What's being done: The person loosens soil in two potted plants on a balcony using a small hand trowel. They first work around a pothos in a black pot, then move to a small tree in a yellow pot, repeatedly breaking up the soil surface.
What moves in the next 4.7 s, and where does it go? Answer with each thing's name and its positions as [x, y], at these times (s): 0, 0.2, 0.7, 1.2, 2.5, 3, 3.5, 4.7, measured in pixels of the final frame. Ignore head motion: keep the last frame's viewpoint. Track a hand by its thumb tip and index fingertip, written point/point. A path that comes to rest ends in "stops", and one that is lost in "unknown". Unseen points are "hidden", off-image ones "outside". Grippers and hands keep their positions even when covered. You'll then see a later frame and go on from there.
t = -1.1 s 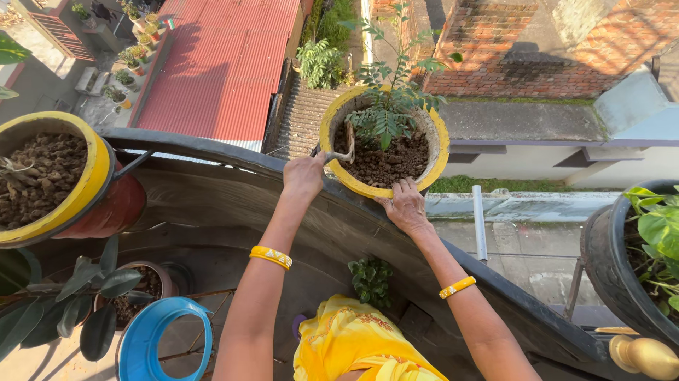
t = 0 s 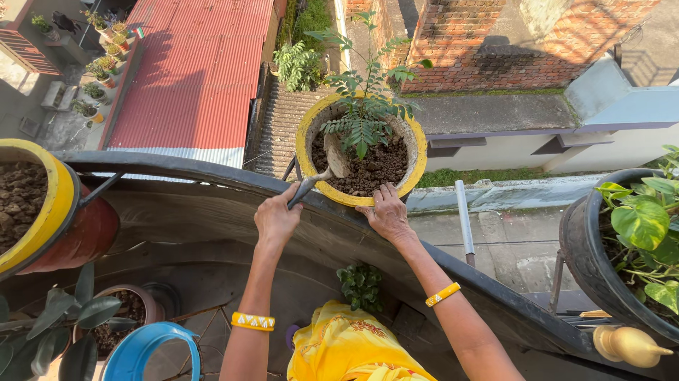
small metal hand trowel: [327, 173] [324, 192] [337, 206] [340, 208] [346, 196] [356, 186] [352, 194] [340, 250]
left hand: [300, 205]/[297, 181] [302, 226]/[296, 204] [309, 240]/[300, 228] [307, 223]/[313, 208] [339, 216]/[337, 196] [368, 189]/[367, 196] [368, 197]/[372, 196] [340, 274]/[347, 272]
right hand: [357, 210]/[377, 191] [357, 209]/[375, 190] [361, 196]/[371, 182] [358, 196]/[366, 180] [347, 203]/[341, 196] [370, 184]/[359, 191] [361, 199]/[368, 184] [335, 251]/[334, 253]

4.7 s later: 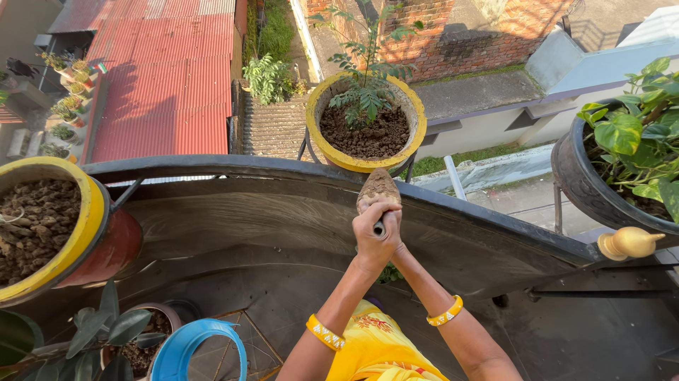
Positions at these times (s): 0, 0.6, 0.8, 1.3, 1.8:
small metal hand trowel: [378, 199] [362, 158] [361, 159] [376, 179] [346, 181]
left hand: [389, 210]/[395, 206] [380, 167]/[382, 163] [388, 166]/[394, 166] [400, 192]/[405, 191] [334, 207]/[323, 198]
right hand: [368, 208]/[367, 211] [356, 179]/[351, 183] [353, 172]/[353, 171] [366, 188]/[369, 192] [334, 200]/[334, 188]

